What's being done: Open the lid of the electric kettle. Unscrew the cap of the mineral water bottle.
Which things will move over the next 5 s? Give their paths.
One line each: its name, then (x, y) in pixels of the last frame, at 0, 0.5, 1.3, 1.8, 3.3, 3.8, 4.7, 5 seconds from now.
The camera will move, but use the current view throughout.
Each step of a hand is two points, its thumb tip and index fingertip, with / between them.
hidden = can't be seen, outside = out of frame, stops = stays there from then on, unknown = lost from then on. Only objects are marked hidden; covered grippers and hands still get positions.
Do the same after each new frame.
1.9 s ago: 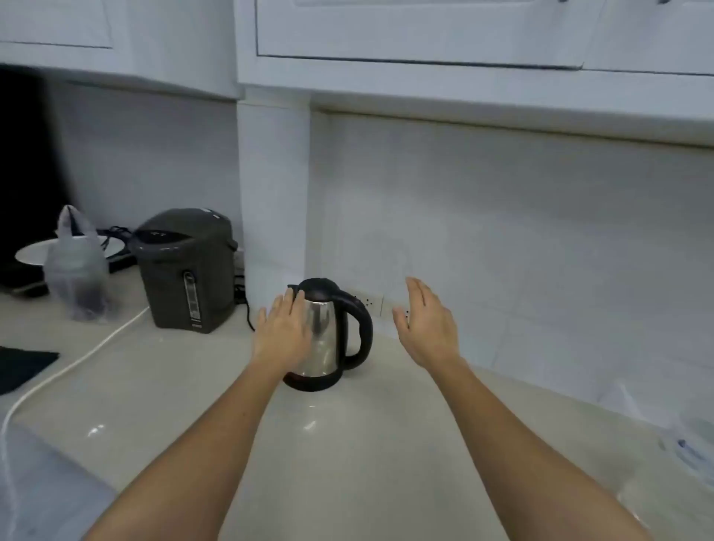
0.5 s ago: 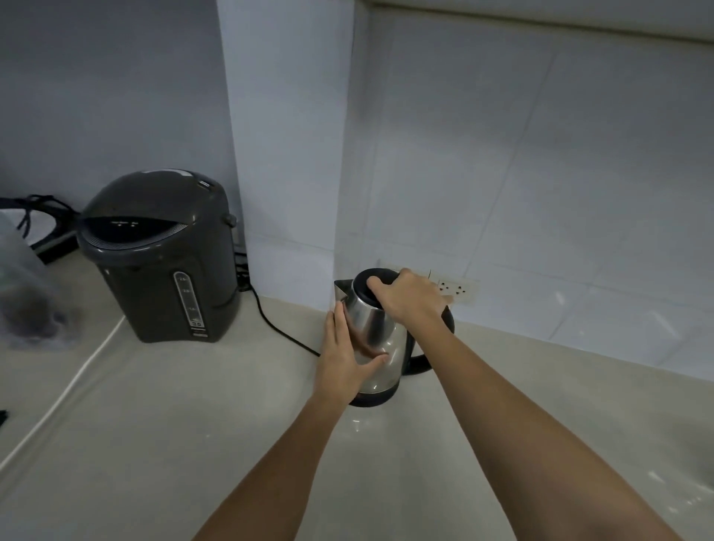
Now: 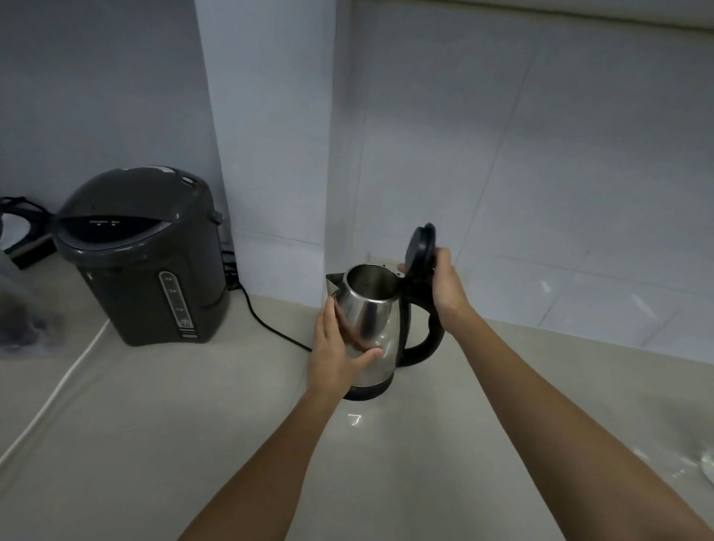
stainless steel electric kettle: (369, 329) (369, 329) (508, 344) (575, 397) (567, 405) stops
clear plastic water bottle: (707, 464) (707, 464) (707, 464) (707, 464) outside outside (565, 451) (501, 449)
white bottle cap: hidden hidden outside outside hidden outside outside (643, 426)
left hand: (384, 350)/(328, 295) (385, 350)/(332, 300) (540, 372)/(471, 316) (613, 419)/(545, 370) outside outside outside/(577, 435) (584, 525)/(496, 429)
right hand: (435, 247)/(405, 263) (423, 317)/(429, 304) (583, 330)/(584, 322) (649, 387)/(646, 379) outside outside (678, 396)/outside (582, 399)/(596, 393)

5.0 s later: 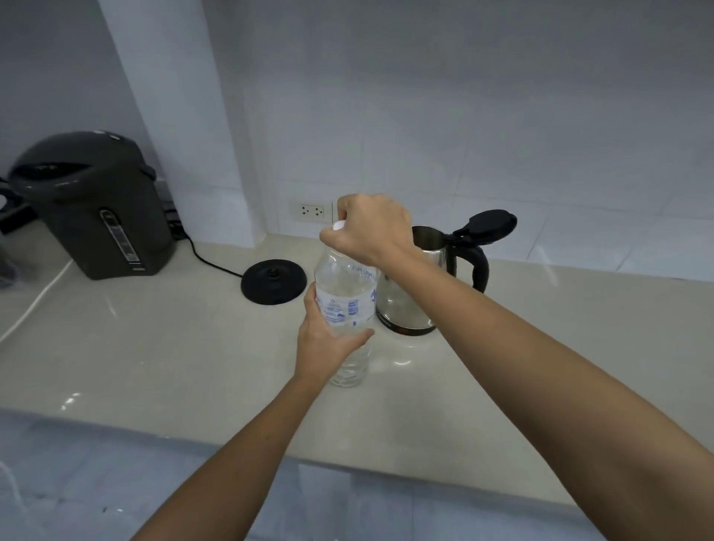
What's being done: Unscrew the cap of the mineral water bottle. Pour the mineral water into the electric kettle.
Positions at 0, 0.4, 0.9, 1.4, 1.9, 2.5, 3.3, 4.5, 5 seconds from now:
clear plastic water bottle: (346, 307) (346, 307) (344, 304) (344, 303) (342, 302) (344, 283) (323, 254) (322, 246) (321, 245)
white bottle cap: (340, 226) (347, 223) (343, 219) (395, 249) (448, 386) stops
left hand: (375, 332)/(320, 279) (372, 330)/(336, 309) (370, 329)/(335, 309) (373, 332)/(336, 311) (380, 332)/(324, 297) (362, 293)/(334, 254) (336, 274)/(325, 231) (332, 264)/(330, 215) (331, 263)/(332, 213)
right hand: (332, 229)/(349, 229) (331, 229)/(354, 220) (324, 222)/(350, 216) (392, 255)/(389, 242) (447, 386)/(450, 383) (475, 259)/(476, 222) (476, 267)/(476, 225) stops

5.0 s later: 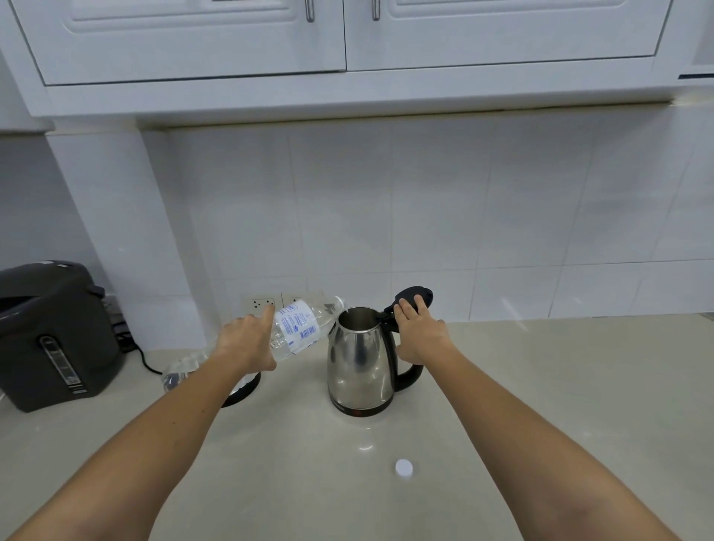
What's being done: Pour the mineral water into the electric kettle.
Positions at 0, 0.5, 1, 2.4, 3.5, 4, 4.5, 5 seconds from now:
clear plastic water bottle: (259, 341) (260, 339) (258, 337) (256, 326) stops
left hand: (268, 357)/(266, 311) (269, 354)/(264, 312) (267, 351)/(264, 309) (267, 341)/(264, 297) stops

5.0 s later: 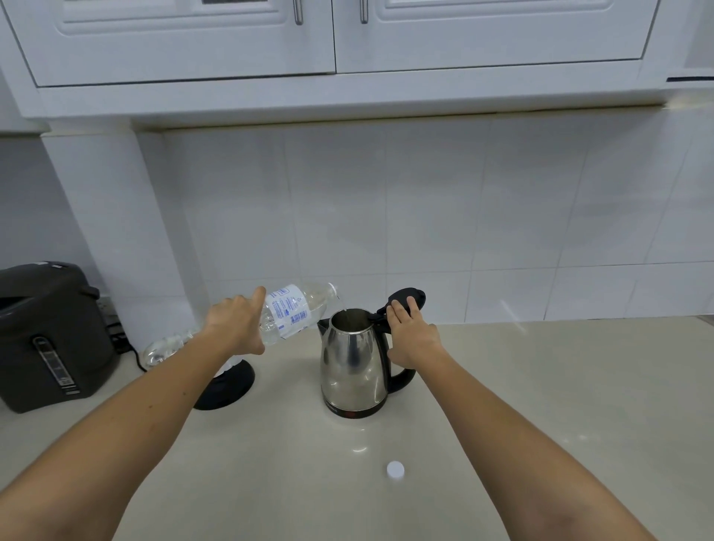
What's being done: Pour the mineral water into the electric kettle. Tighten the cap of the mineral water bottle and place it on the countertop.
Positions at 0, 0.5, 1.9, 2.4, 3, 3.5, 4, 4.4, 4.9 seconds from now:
clear plastic water bottle: (245, 325) (248, 327) (282, 393) (288, 395) stops
white bottle cap: (396, 470) (396, 470) hidden (327, 376) (261, 322) (261, 320) (262, 321) (259, 323) (267, 318)
left hand: (257, 340)/(256, 297) (258, 343)/(257, 298) (306, 415)/(264, 385) (307, 422)/(275, 395) (308, 426)/(272, 395) (307, 426)/(272, 396) (307, 426)/(270, 397) (307, 425)/(271, 397) (306, 443)/(280, 400)
right hand: (398, 344)/(393, 303) (396, 345)/(393, 303) (379, 467)/(388, 447) (331, 383)/(331, 376) (272, 323)/(252, 320) (267, 324)/(257, 315) (256, 327)/(275, 316) (262, 324)/(264, 316) (252, 326)/(273, 321)

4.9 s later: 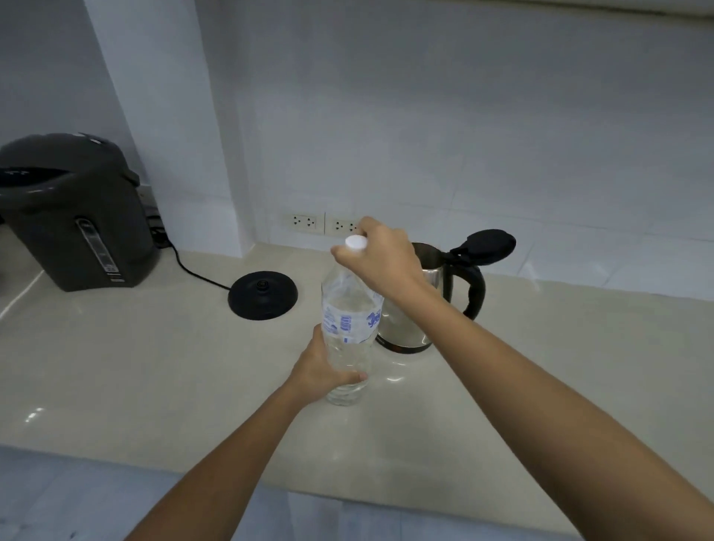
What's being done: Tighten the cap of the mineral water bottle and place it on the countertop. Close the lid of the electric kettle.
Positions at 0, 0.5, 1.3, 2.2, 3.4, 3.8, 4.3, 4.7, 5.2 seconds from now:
clear plastic water bottle: (350, 325) (458, 311) (619, 304) (627, 310) stops
white bottle cap: (356, 242) (485, 217) (671, 232) (685, 241) stops
left hand: (368, 375)/(340, 327) (468, 373)/(446, 313) (603, 324)/(591, 311) (522, 310)/(539, 297) (418, 311)/(379, 275) (414, 310)/(377, 276) (414, 312)/(377, 278) (414, 310)/(378, 276) (422, 313)/(387, 280)
right hand: (335, 248)/(356, 246) (469, 226)/(489, 227) (658, 236)/(681, 242) (611, 261)/(618, 254) (415, 242)/(428, 234) (422, 241)/(433, 247) (422, 244)/(430, 249) (408, 245)/(429, 241) (467, 287)/(469, 280)

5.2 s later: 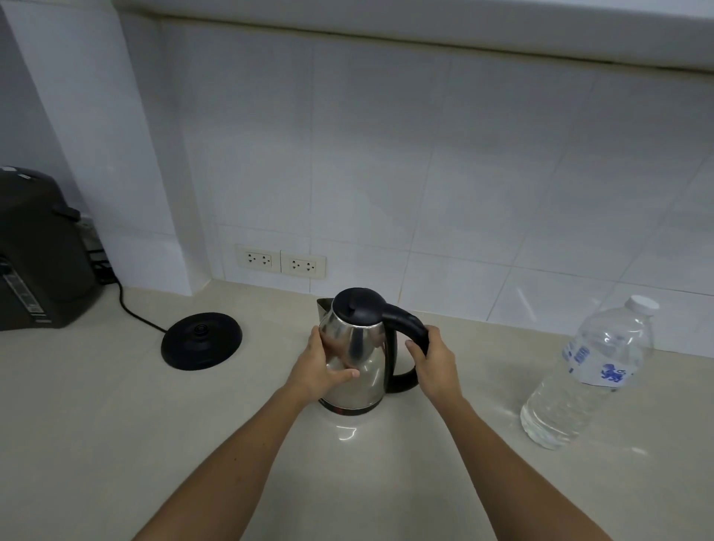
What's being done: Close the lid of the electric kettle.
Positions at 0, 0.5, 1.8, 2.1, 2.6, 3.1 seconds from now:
stainless steel electric kettle: (357, 351) (317, 316) (184, 303) stops
left hand: (359, 373)/(327, 332) (318, 332)/(291, 301) (176, 315)/(156, 285) (174, 321)/(160, 287) (175, 322)/(159, 286) (173, 317)/(139, 272)
right hand: (411, 343)/(415, 335) (367, 295)/(373, 288) (228, 287)/(233, 278) (227, 293)/(241, 272) (232, 294)/(235, 270) (224, 297)/(229, 264)

